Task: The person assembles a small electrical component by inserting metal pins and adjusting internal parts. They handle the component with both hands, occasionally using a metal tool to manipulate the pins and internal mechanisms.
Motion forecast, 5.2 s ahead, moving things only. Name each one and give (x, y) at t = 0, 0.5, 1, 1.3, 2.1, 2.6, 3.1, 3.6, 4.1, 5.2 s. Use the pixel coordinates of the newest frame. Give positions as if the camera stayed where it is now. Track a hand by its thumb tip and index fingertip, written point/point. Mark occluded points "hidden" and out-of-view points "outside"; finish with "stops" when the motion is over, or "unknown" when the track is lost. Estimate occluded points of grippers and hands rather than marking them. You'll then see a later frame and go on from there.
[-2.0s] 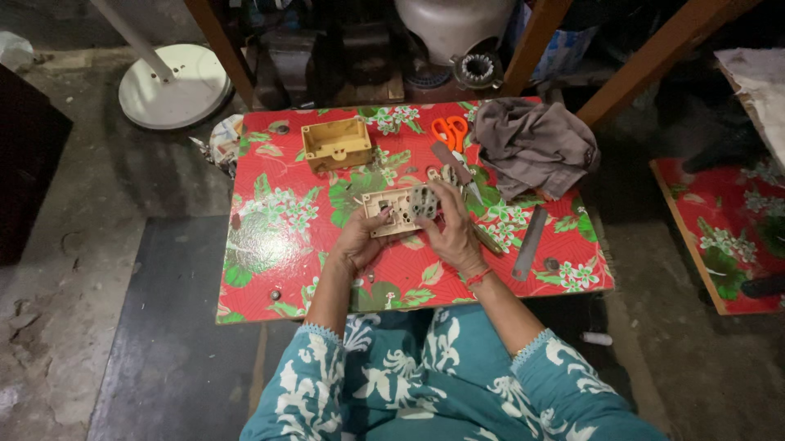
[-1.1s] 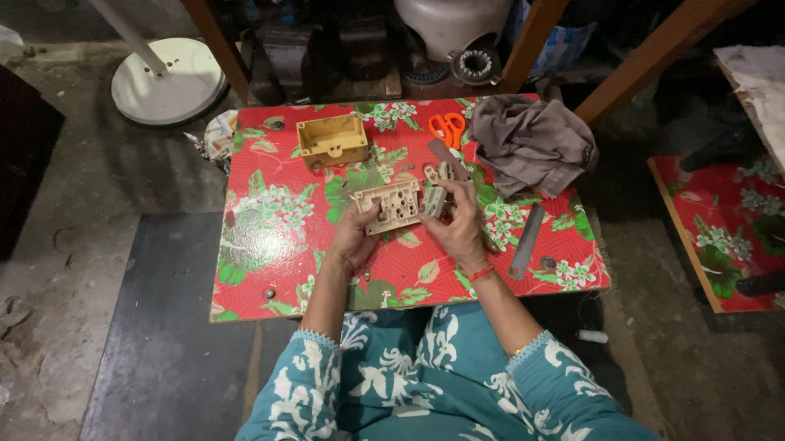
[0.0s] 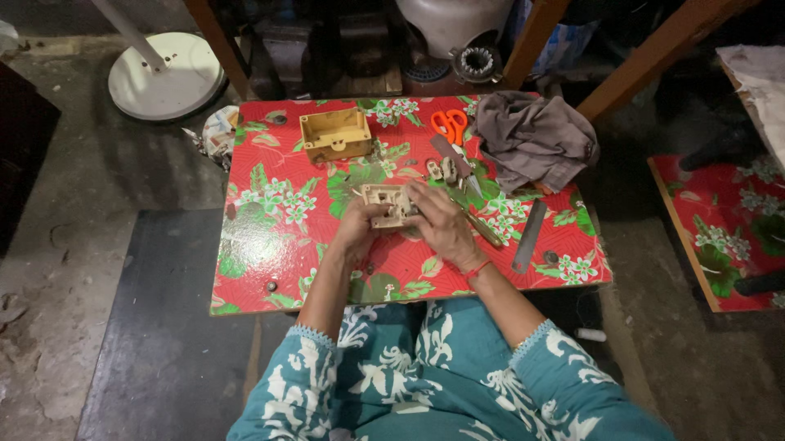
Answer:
left hand: (388, 206)/(398, 193) (389, 204)/(395, 196) (383, 185)/(364, 183) (392, 200)/(386, 180) (407, 234)/(393, 195) (403, 231)/(396, 194) (405, 232)/(393, 195) (405, 230)/(392, 195) (406, 229)/(393, 195) (406, 228)/(398, 191)
right hand: (411, 218)/(407, 184) (412, 217)/(417, 183) (411, 221)/(412, 184) (410, 222)/(407, 185) (413, 226)/(415, 172) (421, 228)/(420, 168) (420, 217)/(420, 206) (420, 216)/(420, 212) (423, 215)/(421, 209) (411, 222)/(409, 191)

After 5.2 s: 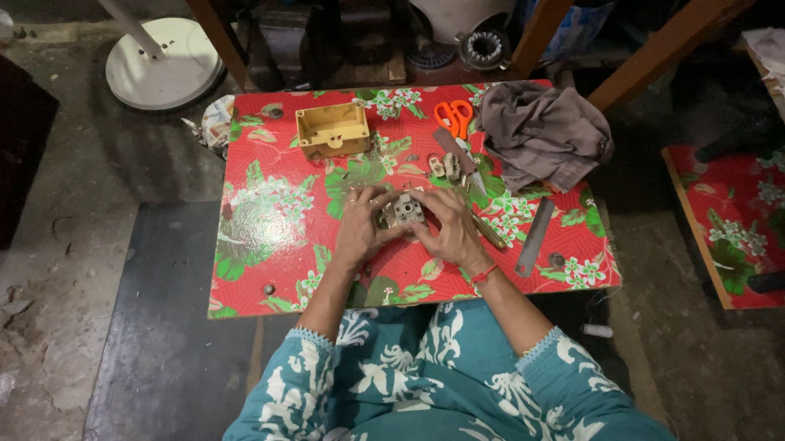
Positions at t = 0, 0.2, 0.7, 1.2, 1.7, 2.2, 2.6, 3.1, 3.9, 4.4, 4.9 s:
left hand: (408, 229)/(400, 191) (409, 229)/(401, 190) (404, 207)/(395, 196) (401, 210)/(399, 202) (385, 208)/(398, 191) (400, 212)/(407, 197) (401, 209)/(409, 188) (402, 212)/(405, 190) (401, 214)/(401, 195) (397, 213)/(397, 192) (403, 206)/(400, 195)
right hand: (413, 225)/(411, 192) (411, 222)/(412, 194) (414, 223)/(414, 198) (415, 227)/(414, 199) (414, 227)/(412, 197) (413, 226)/(413, 200) (406, 234)/(426, 184) (411, 230)/(426, 195) (404, 233)/(423, 200) stops

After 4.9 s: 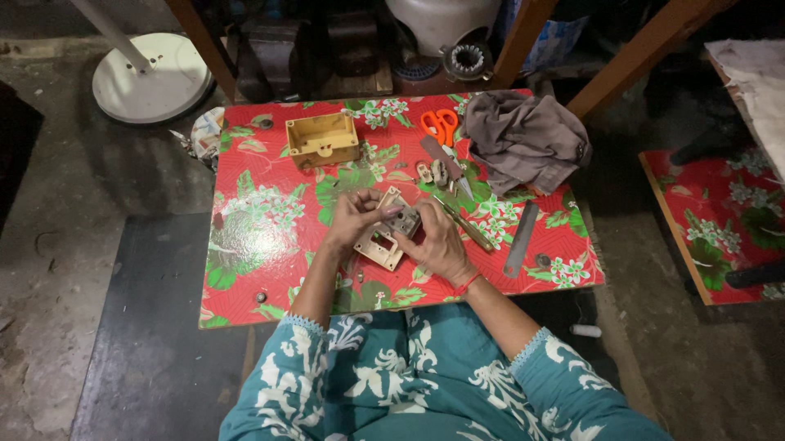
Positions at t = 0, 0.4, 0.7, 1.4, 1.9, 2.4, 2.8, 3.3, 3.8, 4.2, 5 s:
beige plastic switch faceplate: (386, 230) (385, 231) (386, 228) (386, 225) (387, 223) (377, 218) (368, 218) (373, 221) stops
grey ceramic socket block: (402, 219) (400, 218) (397, 214) (394, 211) (395, 209) (383, 202) (374, 207) (380, 208) stops
screwdriver with olive-brown handle: (466, 227) (466, 227) (466, 227) (466, 227) (466, 227) (457, 213) (459, 220) (460, 227) (462, 235) stops
small metal screw: hidden hidden hidden hidden hidden hidden hidden (415, 186) (387, 206) (385, 217) (387, 215)
left hand: (393, 212)/(389, 202) (392, 211)/(387, 203) (386, 205)/(385, 197) (383, 201)/(379, 194) (384, 199)/(378, 193) (371, 193)/(366, 191) (366, 197)/(358, 192) (373, 199)/(363, 194) stops
right hand: (396, 235)/(415, 208) (395, 237)/(413, 210) (396, 233)/(415, 197) (399, 228)/(408, 200) (400, 228)/(405, 213) (456, 192)/(462, 181) (436, 188)/(436, 181) (414, 188)/(420, 181) (390, 210)/(392, 208) (390, 216)/(391, 212) (385, 215)/(393, 215)

